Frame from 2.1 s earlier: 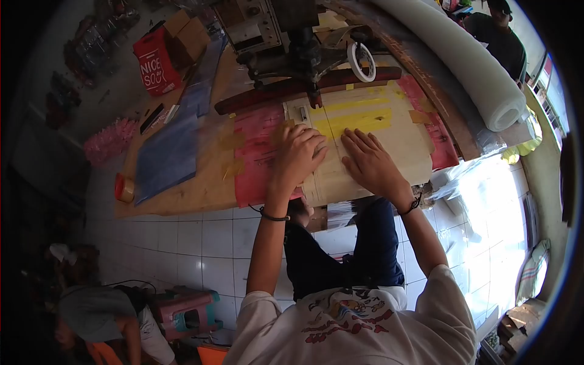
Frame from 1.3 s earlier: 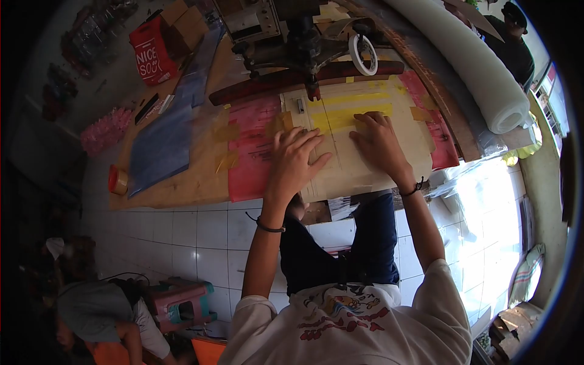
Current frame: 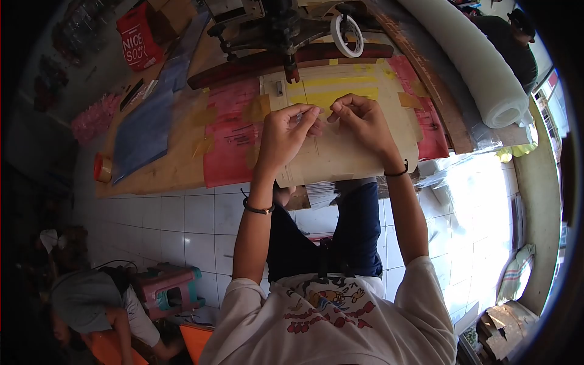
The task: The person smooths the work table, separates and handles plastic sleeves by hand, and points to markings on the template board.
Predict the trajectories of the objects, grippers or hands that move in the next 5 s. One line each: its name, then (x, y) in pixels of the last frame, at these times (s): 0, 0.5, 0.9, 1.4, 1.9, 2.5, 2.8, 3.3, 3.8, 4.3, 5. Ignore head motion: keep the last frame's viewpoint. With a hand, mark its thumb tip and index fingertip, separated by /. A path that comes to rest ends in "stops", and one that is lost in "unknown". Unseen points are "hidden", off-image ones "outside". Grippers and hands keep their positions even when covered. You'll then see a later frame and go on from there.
long clear plastic sleeve: (326, 119) (312, 117) (309, 120) (312, 118) (313, 120) (315, 118) (312, 115) (313, 121) stops
left hand: (315, 109)/(320, 112) (288, 107)/(287, 104) (322, 158)/(309, 134) (308, 141)/(295, 116) (307, 138)/(291, 116) (311, 142)/(293, 114) stops
right hand: (332, 107)/(329, 110) (335, 102)/(334, 107) (320, 104)/(319, 88) (304, 95)/(301, 79) (298, 90)/(297, 80) (296, 88)/(295, 75) (295, 86)/(296, 75) (331, 127)/(324, 113) (331, 128)/(327, 114) unknown

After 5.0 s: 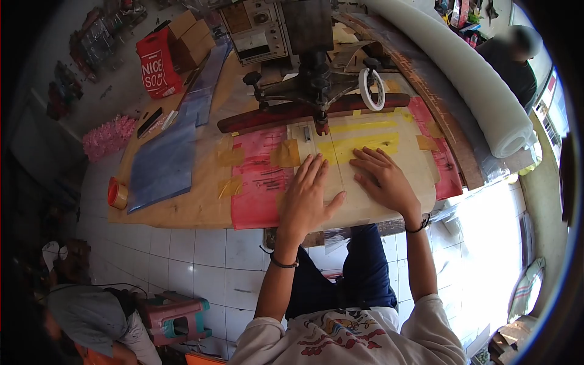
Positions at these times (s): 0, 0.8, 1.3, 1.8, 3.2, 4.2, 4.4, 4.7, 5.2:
left hand: (341, 193)/(324, 161) (328, 221)/(322, 201) (328, 220)/(321, 201) (327, 222)/(310, 211) (324, 230)/(314, 213) (323, 228)/(313, 212) (323, 208)/(313, 186) (331, 190)/(321, 164) (330, 190)/(321, 167)
right hand: (359, 176)/(355, 161) (363, 213)/(367, 196) (373, 207)/(374, 200) (363, 214)/(375, 205) (369, 215)/(377, 207) (368, 215)/(375, 209) (371, 212)/(377, 206) (362, 178)/(368, 158) (339, 170)/(337, 148)

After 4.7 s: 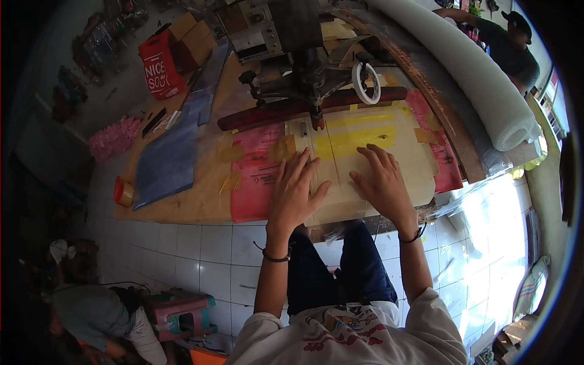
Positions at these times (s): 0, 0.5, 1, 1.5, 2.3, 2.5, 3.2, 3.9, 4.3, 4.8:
long clear plastic sleeve: (338, 172) (329, 166) (328, 169) (329, 173) (418, 186) (456, 111) (511, 139) (495, 168) (485, 159) (468, 151)
left hand: (327, 184)/(316, 159) (325, 184)/(317, 161) (329, 185)/(317, 156) (324, 205)/(318, 188) (406, 185)/(413, 175) (469, 86)/(464, 95) (502, 23)/(499, 26) (411, 22)/(416, 29) (423, 54)/(413, 49) (426, 65)/(425, 52)
right hand: (356, 171)/(362, 151) (334, 164)/(333, 142) (337, 176)/(338, 152) (337, 159)/(342, 149) (371, 238)/(393, 179) (386, 230)/(384, 222) (404, 255)/(399, 245) (508, 256)/(501, 267) (508, 230)/(501, 239) (486, 230)/(487, 231)

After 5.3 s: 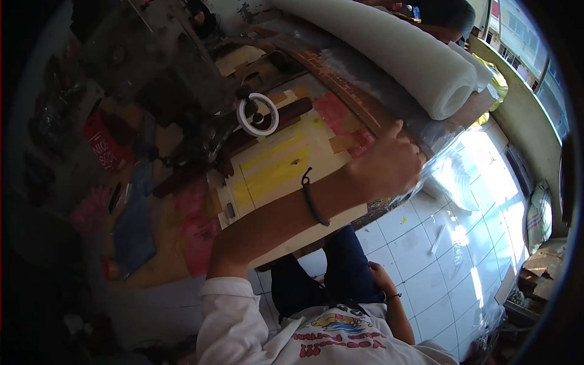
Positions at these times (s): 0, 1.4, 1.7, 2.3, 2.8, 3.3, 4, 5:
long clear plastic sleeve: hidden (156, 230) (164, 259) (179, 285) (191, 299) (157, 312) (175, 277) (224, 278)
left hand: (417, 178)/(413, 162) (148, 267)/(147, 265) (185, 295)/(181, 299) outside/(237, 364) (158, 331)/(157, 303) (120, 325)/(102, 320) (179, 282)/(166, 253) (189, 265)/(221, 237)
right hand: (364, 266)/(363, 268) (332, 255)/(332, 253) (239, 297)/(235, 284) (195, 304)/(197, 288) (236, 330)/(223, 337) (256, 292)/(244, 284) (174, 273)/(152, 233) (225, 243)/(210, 239)

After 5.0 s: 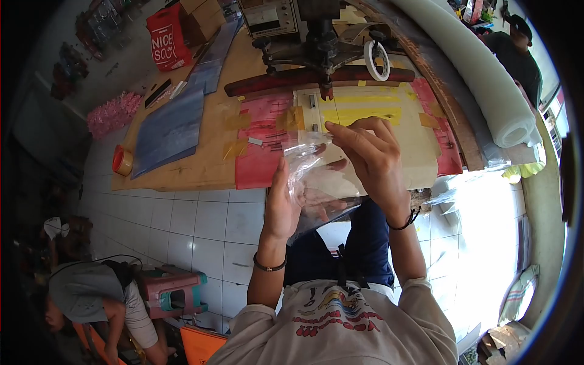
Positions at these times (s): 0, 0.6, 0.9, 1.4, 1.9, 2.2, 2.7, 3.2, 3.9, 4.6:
long clear plastic sleeve: (315, 187) (307, 201) (276, 220) (265, 253) (293, 198) (306, 182) (309, 195) (315, 203) (305, 212) (296, 237)
left hand: (280, 157)/(319, 145) (245, 148)/(264, 131) (120, 173)/(122, 158) (73, 234)/(76, 215) (258, 165)/(271, 148) (263, 137)/(303, 129) (271, 150)/(303, 147) (280, 162)/(314, 161) (279, 173)/(316, 180) (298, 210)/(310, 220)
right hand: (338, 147)/(333, 133) (384, 226)/(393, 218) (522, 231)/(526, 227) (546, 213)/(545, 204) (288, 148)/(291, 136) (317, 144)/(315, 138) (322, 169)/(332, 165) (322, 174)/(323, 174) (328, 195)/(328, 190) (324, 229)/(326, 228)

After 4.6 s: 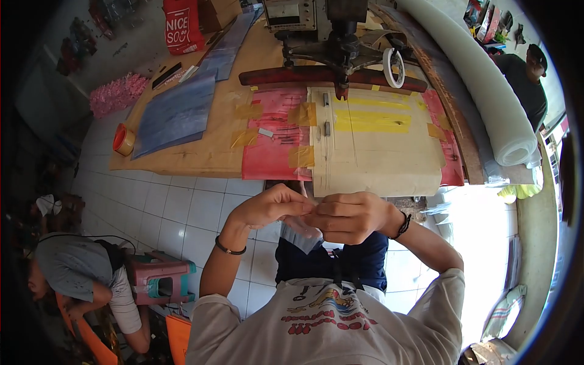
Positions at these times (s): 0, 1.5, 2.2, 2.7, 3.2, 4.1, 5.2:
long clear plastic sleeve: (302, 232) (367, 220) (315, 165) (302, 159) (298, 223) (329, 173) (308, 195)
left hand: (307, 204)/(317, 216) (268, 108)/(265, 107) (243, 86)/(284, 66) (247, 108)/(279, 80) (75, 152)/(87, 124) (260, 114)/(281, 88) (206, 125)/(229, 101)
right hand: (331, 225)/(334, 225) (388, 142)/(389, 136) (326, 70)/(331, 67) (332, 77)/(333, 67) (525, 227)/(530, 220) (321, 88)/(326, 87) (480, 160)/(465, 140)

